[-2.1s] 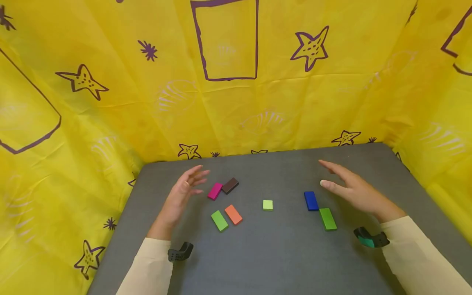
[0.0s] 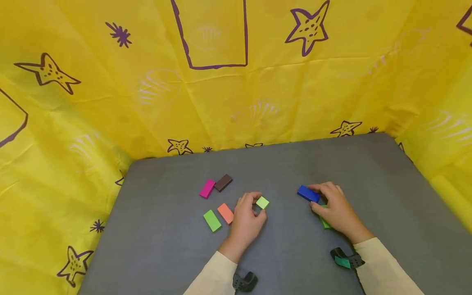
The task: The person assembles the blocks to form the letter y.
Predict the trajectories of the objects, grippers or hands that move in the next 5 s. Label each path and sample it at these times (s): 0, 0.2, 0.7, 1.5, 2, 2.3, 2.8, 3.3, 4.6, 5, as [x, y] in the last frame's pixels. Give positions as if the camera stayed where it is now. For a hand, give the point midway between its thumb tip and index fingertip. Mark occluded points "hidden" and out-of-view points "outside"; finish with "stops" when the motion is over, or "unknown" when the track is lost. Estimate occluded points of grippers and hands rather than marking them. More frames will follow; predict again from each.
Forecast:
small light green square block: [263, 202] [262, 202] [261, 202] [258, 202] [257, 195] [255, 194] [257, 197] [258, 198] stops
blue rectangular block: [308, 193] [308, 193] [309, 194] [303, 191] [282, 185] [272, 186] [271, 192] stops
left hand: [260, 204] [261, 204] [258, 204] [256, 204] [255, 196] [254, 196] [256, 199] [258, 200] stops
right hand: [309, 196] [307, 197] [308, 196] [301, 192] [280, 187] [270, 188] stops

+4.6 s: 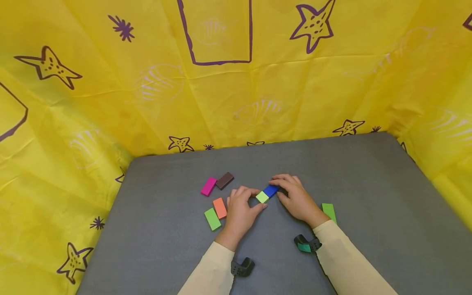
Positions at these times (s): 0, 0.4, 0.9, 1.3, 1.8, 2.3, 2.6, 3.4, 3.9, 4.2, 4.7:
left hand: [262, 200] [262, 200] [270, 205] [273, 214] stops
right hand: [271, 188] [271, 188] [274, 184] [286, 179] [310, 182] [325, 190] [331, 197] [326, 206] [325, 215] [323, 212] [325, 207]

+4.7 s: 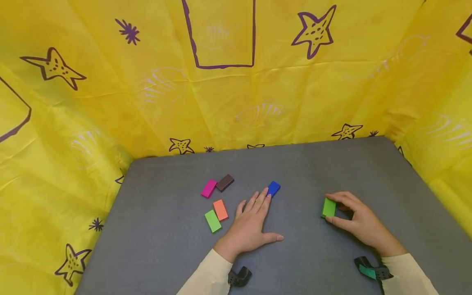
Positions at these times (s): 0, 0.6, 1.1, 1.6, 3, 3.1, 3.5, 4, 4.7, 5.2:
green rectangular block: [329, 207] [327, 199] [316, 190] [303, 182] [281, 176] stops
right hand: [325, 209] [325, 201] [314, 190] [300, 183] [281, 175] [283, 175] [284, 177] [283, 178] [283, 179] [275, 201]

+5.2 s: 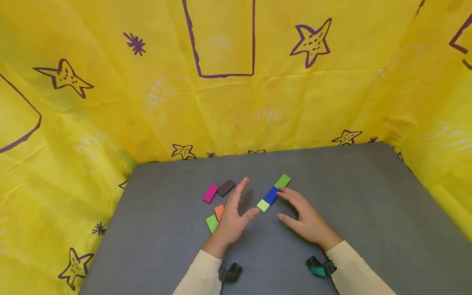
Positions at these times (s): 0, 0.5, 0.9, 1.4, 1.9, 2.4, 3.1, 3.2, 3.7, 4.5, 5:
left hand: [250, 193] [203, 177] [190, 176] [200, 184] [207, 189] [212, 196] [209, 194] [209, 194] [206, 192] stops
right hand: [275, 206] [262, 223] [262, 225] unknown

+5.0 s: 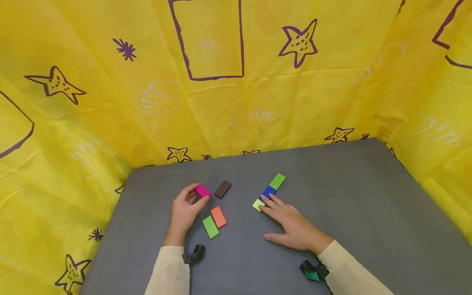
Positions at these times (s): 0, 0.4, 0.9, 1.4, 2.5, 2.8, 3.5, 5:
magenta rectangular block: [202, 191] [205, 188] [218, 186] [235, 187] [250, 190] stops
left hand: [200, 192] [203, 188] [216, 188] [234, 188] [248, 190] [246, 192] [248, 193] [218, 175]

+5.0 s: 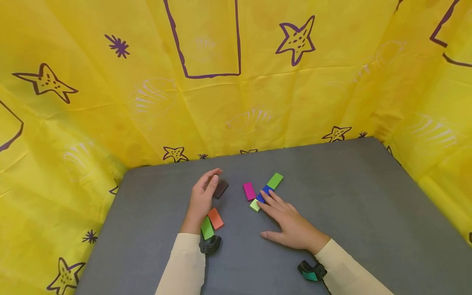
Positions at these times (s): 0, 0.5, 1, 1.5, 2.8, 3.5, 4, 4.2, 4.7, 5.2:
dark brown rectangular block: [221, 189] [221, 189] [221, 189] [220, 188] [213, 181] [213, 180] [218, 177] [222, 174] [230, 166] [237, 167]
left hand: [215, 174] [205, 175] [215, 186] [220, 188] [210, 180] [211, 180] [216, 176] [219, 174] [228, 166] [236, 167]

